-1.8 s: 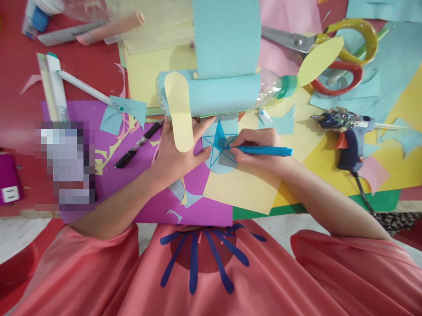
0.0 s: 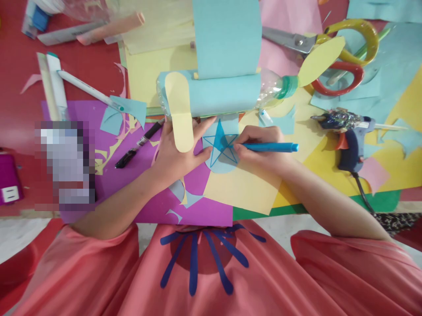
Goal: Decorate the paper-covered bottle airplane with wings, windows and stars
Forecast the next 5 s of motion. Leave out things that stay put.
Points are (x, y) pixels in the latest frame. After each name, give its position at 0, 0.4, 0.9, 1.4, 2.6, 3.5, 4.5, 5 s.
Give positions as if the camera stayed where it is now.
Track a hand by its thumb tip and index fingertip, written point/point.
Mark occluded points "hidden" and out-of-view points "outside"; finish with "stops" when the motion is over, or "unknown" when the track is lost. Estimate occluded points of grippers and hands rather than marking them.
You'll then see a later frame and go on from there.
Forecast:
blue marker pen: (265, 147) (272, 143) (292, 128) (281, 144) (255, 161) (256, 154) (259, 160) (260, 152)
paper-covered bottle airplane: (224, 93) (225, 94) (223, 82) stops
right hand: (232, 147)/(243, 152) (236, 144)/(247, 150) (271, 114)/(249, 111) (253, 138)/(244, 137) (230, 159)/(233, 164) (229, 153)/(232, 153) (230, 160)/(238, 168) (234, 149)/(235, 151)

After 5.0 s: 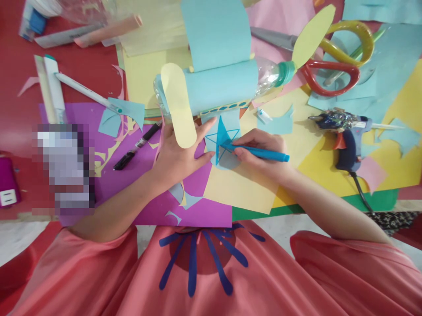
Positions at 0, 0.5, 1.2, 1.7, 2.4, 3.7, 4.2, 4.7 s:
right hand: (232, 150)/(234, 152) (230, 155)/(231, 159) (230, 153)/(230, 154) (230, 160)/(236, 165) (232, 156)/(236, 162) (234, 151)/(233, 156) stops

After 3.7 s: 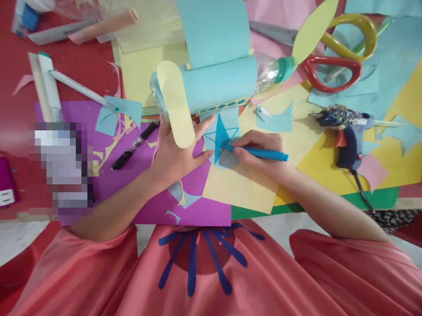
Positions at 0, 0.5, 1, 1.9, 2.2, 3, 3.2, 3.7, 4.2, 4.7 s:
blue marker pen: (257, 152) (258, 151) (258, 152) (261, 152) (265, 152) (266, 152) (262, 153) (257, 159) (256, 159) (274, 142)
right hand: (233, 150)/(232, 154) (233, 148)/(233, 153) (235, 148)/(235, 154) (233, 149)/(237, 156) (235, 146)/(240, 155) (235, 146)/(241, 155) (232, 149)/(239, 157) (231, 157)/(234, 164) (231, 157)/(232, 163) (248, 135)/(248, 143)

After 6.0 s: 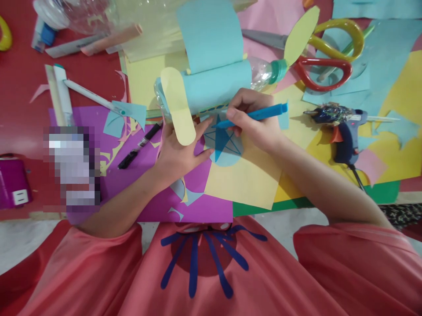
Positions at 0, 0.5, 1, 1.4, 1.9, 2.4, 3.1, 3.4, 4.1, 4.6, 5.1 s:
blue marker pen: (253, 116) (242, 119) (238, 123) (236, 123) (238, 123) (242, 121) (238, 123) (240, 122) (241, 121) stops
right hand: (219, 111)/(230, 121) (212, 117)/(227, 124) (207, 127)/(223, 128) (206, 129)/(221, 129) (208, 127)/(224, 130) (211, 127)/(225, 131) (208, 128)/(224, 130) (210, 125)/(226, 129) (210, 123)/(227, 129) stops

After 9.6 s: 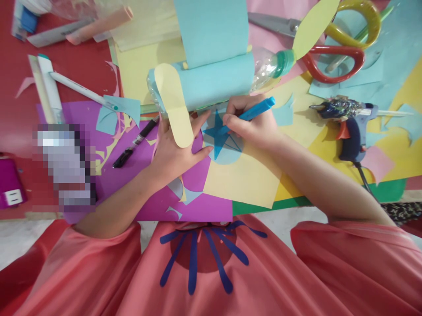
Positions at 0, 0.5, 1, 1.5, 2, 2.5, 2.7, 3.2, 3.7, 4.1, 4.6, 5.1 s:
blue marker pen: (247, 116) (241, 119) (275, 118) (262, 129) (254, 138) (246, 148) (247, 148) (248, 149) (245, 153) (271, 127) (258, 130) (257, 129)
right hand: (211, 120)/(233, 122) (208, 122)/(225, 126) (242, 117)/(240, 122) (223, 134)/(241, 140) (220, 141)/(236, 147) (217, 147)/(233, 155) (218, 147)/(232, 155) (219, 150)/(234, 156) (213, 154)/(228, 162) (223, 134)/(233, 136) (216, 134)/(238, 140) (219, 134)/(238, 141)

